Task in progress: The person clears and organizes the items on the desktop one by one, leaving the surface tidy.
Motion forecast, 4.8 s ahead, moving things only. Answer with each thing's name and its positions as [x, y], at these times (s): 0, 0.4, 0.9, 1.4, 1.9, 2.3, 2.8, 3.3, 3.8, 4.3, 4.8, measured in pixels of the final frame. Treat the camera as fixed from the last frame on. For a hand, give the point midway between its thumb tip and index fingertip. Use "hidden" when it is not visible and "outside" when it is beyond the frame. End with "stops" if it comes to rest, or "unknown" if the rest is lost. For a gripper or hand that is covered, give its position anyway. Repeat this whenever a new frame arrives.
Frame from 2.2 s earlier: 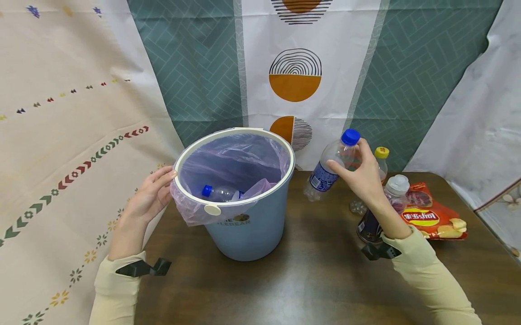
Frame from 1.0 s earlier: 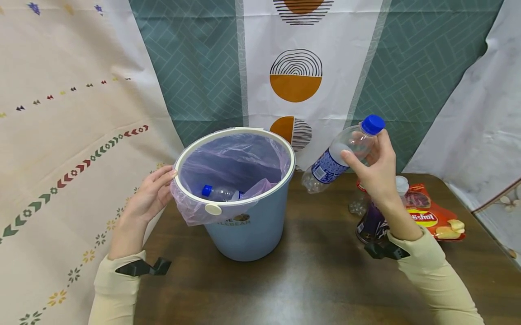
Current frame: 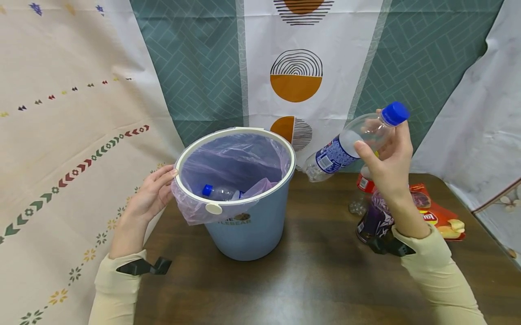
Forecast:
clear Pepsi bottle with blue cap and blue label: [352, 144] [355, 142] [360, 132] [369, 126] [357, 126] [334, 133] [305, 145] [277, 163] [267, 170] hidden hidden
right hand: [367, 126] [369, 122] [378, 111] [396, 108] [384, 113] [357, 121] [323, 126] [291, 142] [281, 150] [292, 154] [303, 159]

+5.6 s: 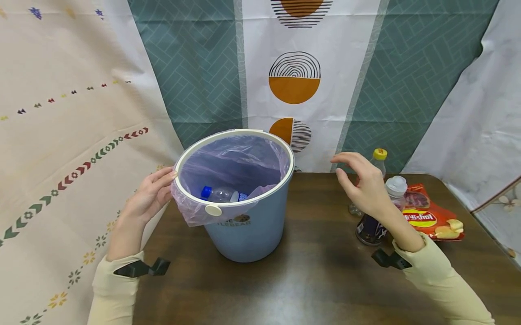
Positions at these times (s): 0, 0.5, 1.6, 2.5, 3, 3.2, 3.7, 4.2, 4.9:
purple drink bottle with white cap: [379, 217] [379, 217] [379, 217] [379, 217] [383, 214] [381, 214] [379, 211] [376, 206] [373, 193]
right hand: [333, 165] [352, 165] [388, 161] [389, 177] [383, 195] [380, 199] [378, 196] [375, 189] [373, 178]

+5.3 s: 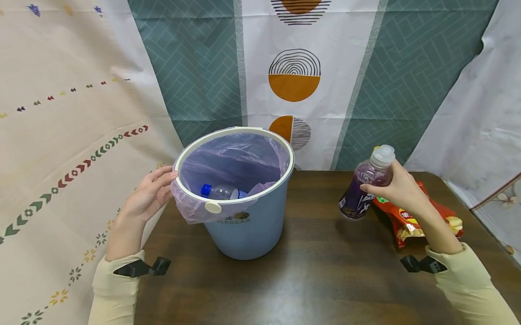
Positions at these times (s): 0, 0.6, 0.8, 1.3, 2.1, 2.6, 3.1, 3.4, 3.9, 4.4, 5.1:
purple drink bottle with white cap: [365, 184] [357, 180] [355, 177] [353, 173] [348, 166] [346, 159] [345, 154] [346, 151] [351, 144] [349, 141] [351, 129]
right hand: [369, 171] [359, 166] [358, 163] [355, 161] [351, 153] [350, 146] [348, 141] [351, 138] [356, 132] [354, 129] [358, 116]

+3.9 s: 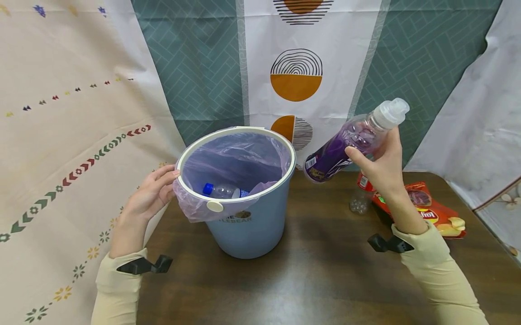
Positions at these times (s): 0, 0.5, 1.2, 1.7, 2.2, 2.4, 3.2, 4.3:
purple drink bottle with white cap: [353, 144] [351, 141] [353, 129] [354, 120] [351, 114] [343, 117] [301, 135] [268, 168]
right hand: [358, 132] [355, 129] [359, 115] [361, 107] [359, 103] [351, 106] [307, 127] [266, 161]

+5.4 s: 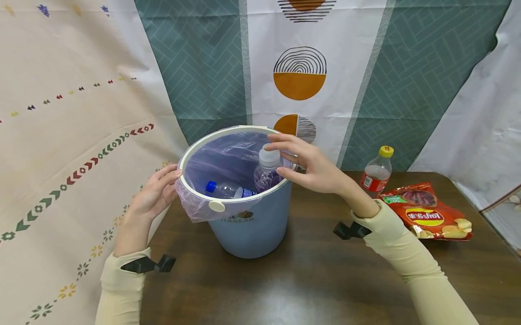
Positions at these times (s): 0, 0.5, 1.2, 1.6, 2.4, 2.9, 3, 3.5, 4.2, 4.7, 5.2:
purple drink bottle with white cap: [269, 174] [271, 163] [239, 178] stops
right hand: [271, 158] [281, 149] [307, 152] [318, 154] [355, 145] [362, 147] [366, 146] [379, 142] [385, 145] [384, 152] [378, 158]

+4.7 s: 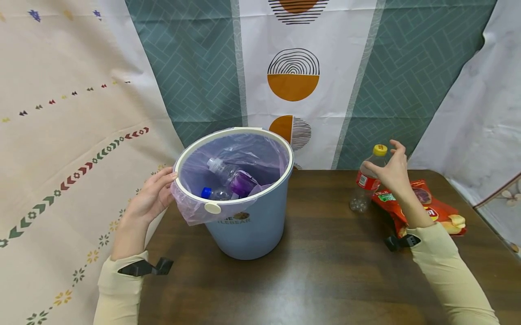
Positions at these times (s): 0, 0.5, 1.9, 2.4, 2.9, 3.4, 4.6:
clear bottle with yellow cap and red label: [368, 179] [367, 177] [366, 170] [364, 166] [363, 163] [362, 157] [356, 152]
right hand: [377, 150] [372, 157] [369, 155] [372, 149] [371, 147] [370, 141] [369, 135]

